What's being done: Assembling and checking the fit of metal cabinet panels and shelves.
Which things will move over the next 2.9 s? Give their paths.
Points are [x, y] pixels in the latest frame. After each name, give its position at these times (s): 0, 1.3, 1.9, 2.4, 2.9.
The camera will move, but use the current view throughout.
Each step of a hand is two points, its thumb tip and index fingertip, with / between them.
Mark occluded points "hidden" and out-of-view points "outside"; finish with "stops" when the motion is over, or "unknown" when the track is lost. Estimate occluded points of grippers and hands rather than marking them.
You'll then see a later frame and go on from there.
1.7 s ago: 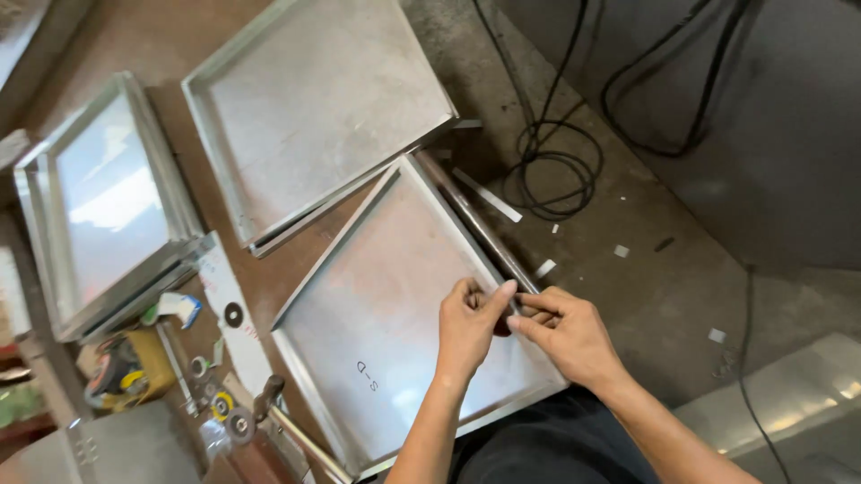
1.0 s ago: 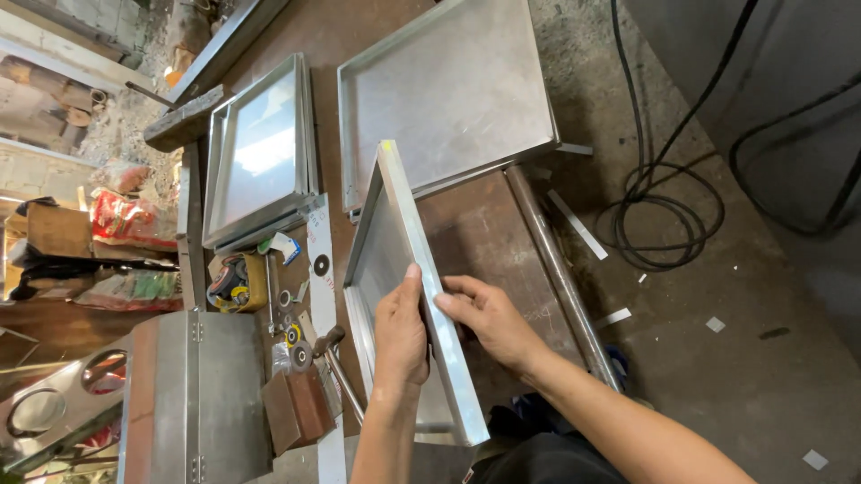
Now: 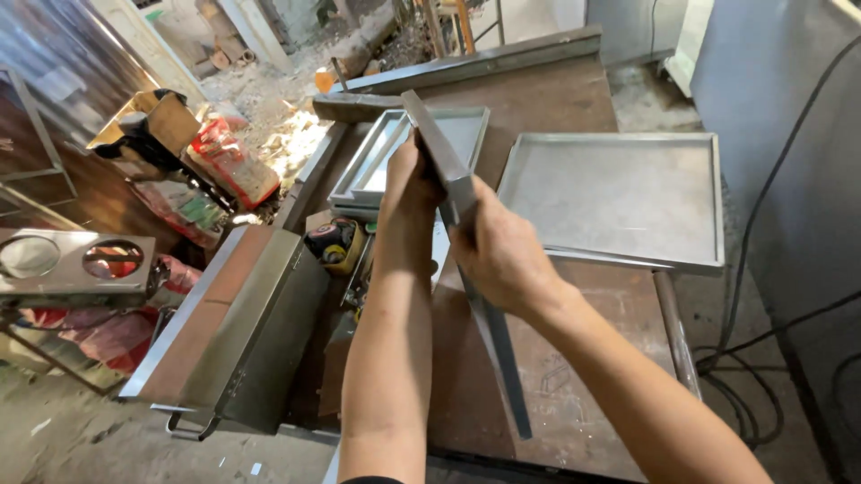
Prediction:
steel tray panel marked S-D: [460, 249] [464, 256] [635, 284] [662, 389] [668, 358]
left hand: [415, 119]/[436, 134] [419, 116]/[441, 131] [478, 351]/[463, 359] [481, 372]/[503, 386] [506, 304]/[537, 304]
right hand: [458, 225]/[463, 182] [446, 230]/[462, 175] [768, 306]/[768, 327] outside outside

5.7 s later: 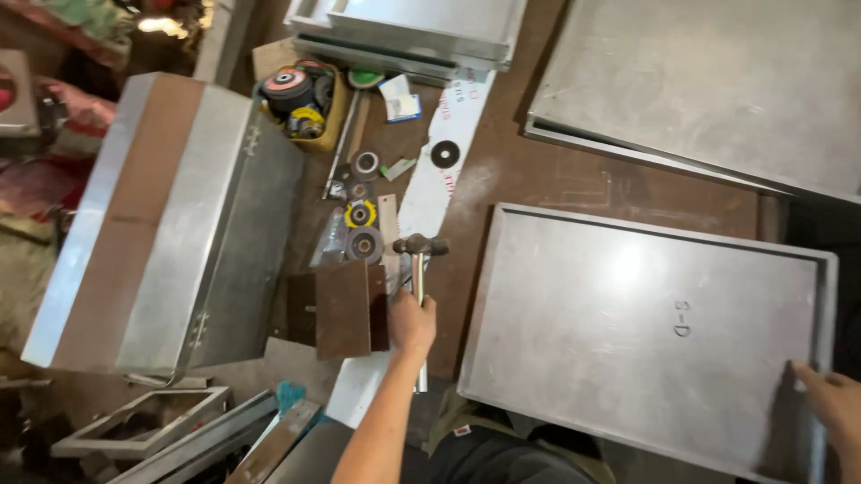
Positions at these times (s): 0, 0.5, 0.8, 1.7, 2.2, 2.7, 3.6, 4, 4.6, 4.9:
ball-peen hammer with steel handle: [418, 296] [616, 323] [748, 409] [845, 469] [851, 458] outside outside outside outside outside
rusty brown steel block: [350, 309] [350, 309] [360, 299] [752, 318] [751, 290] [756, 297] [747, 293] [748, 291] [749, 288] [744, 320]
left hand: [432, 298]/[418, 301] [410, 281]/[371, 282] [366, 272]/[345, 284] [799, 291]/[760, 296] [801, 264]/[758, 269] [815, 270]/[772, 272] [804, 266]/[762, 269] [806, 262]/[763, 264] [805, 257]/[761, 256] [800, 297]/[758, 295]
right hand: [811, 369]/[825, 392] [595, 295]/[612, 311] [718, 402]/[724, 416] [814, 444]/[804, 431] [813, 434]/[800, 430] outside/[860, 350] outside/[837, 349] outside/[848, 360] [851, 347]/[830, 376] outside

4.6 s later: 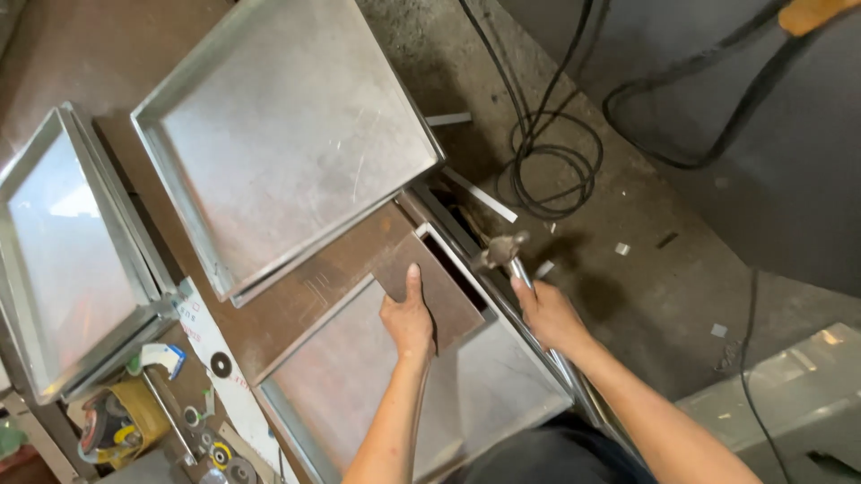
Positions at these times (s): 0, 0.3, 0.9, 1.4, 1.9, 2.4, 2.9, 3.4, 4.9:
ball-peen hammer with steel handle: [534, 309] [582, 325] [573, 337] [587, 374] [627, 399] [610, 400] [588, 362] [550, 293] [508, 242]
rusty brown steel block: [430, 292] [448, 319] [471, 346] [472, 342] [500, 382] [500, 380] [486, 377] [444, 319] [441, 299]
left hand: [411, 265]/[409, 270] [432, 300]/[432, 300] [458, 323]/[457, 328] [457, 326]/[455, 327] [483, 362]/[480, 359] [486, 362]/[479, 359] [469, 358]/[465, 356] [422, 296]/[426, 300] [423, 274]/[422, 277]
right hand: [516, 278]/[527, 309] [562, 289]/[570, 320] [548, 310]/[561, 342] [564, 344]/[573, 372] [603, 367]/[615, 399] [580, 371]/[588, 387] [562, 337]/[578, 365] [530, 269]/[541, 296] [485, 214]/[497, 241]

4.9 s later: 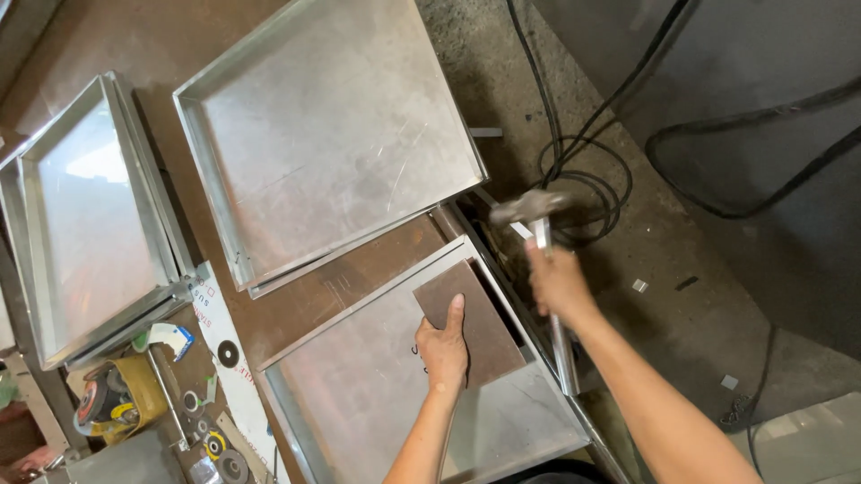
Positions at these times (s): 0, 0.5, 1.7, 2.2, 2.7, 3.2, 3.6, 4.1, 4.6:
steel tray panel marked S-D: [424, 383] [424, 383] [409, 391] [406, 395] [406, 395] [421, 372] [429, 373] [418, 416] [406, 426]
ball-peen hammer with steel handle: [549, 276] [558, 288] [599, 425] [444, 461] [402, 442] [443, 420] outside outside outside
rusty brown steel block: [470, 323] [462, 318] [445, 379] [374, 452] [310, 467] [321, 481] stops
left hand: [458, 298]/[454, 299] [447, 294]/[442, 297] [414, 370]/[417, 369] [333, 460]/[347, 462] outside/[270, 480] [304, 481]/[311, 482] [336, 479]/[343, 473] outside outside
right hand: [529, 245]/[537, 273] [533, 256]/[545, 284] [558, 408]/[586, 424] [419, 459]/[439, 457] [389, 445]/[408, 445] [428, 430]/[446, 425] outside outside outside

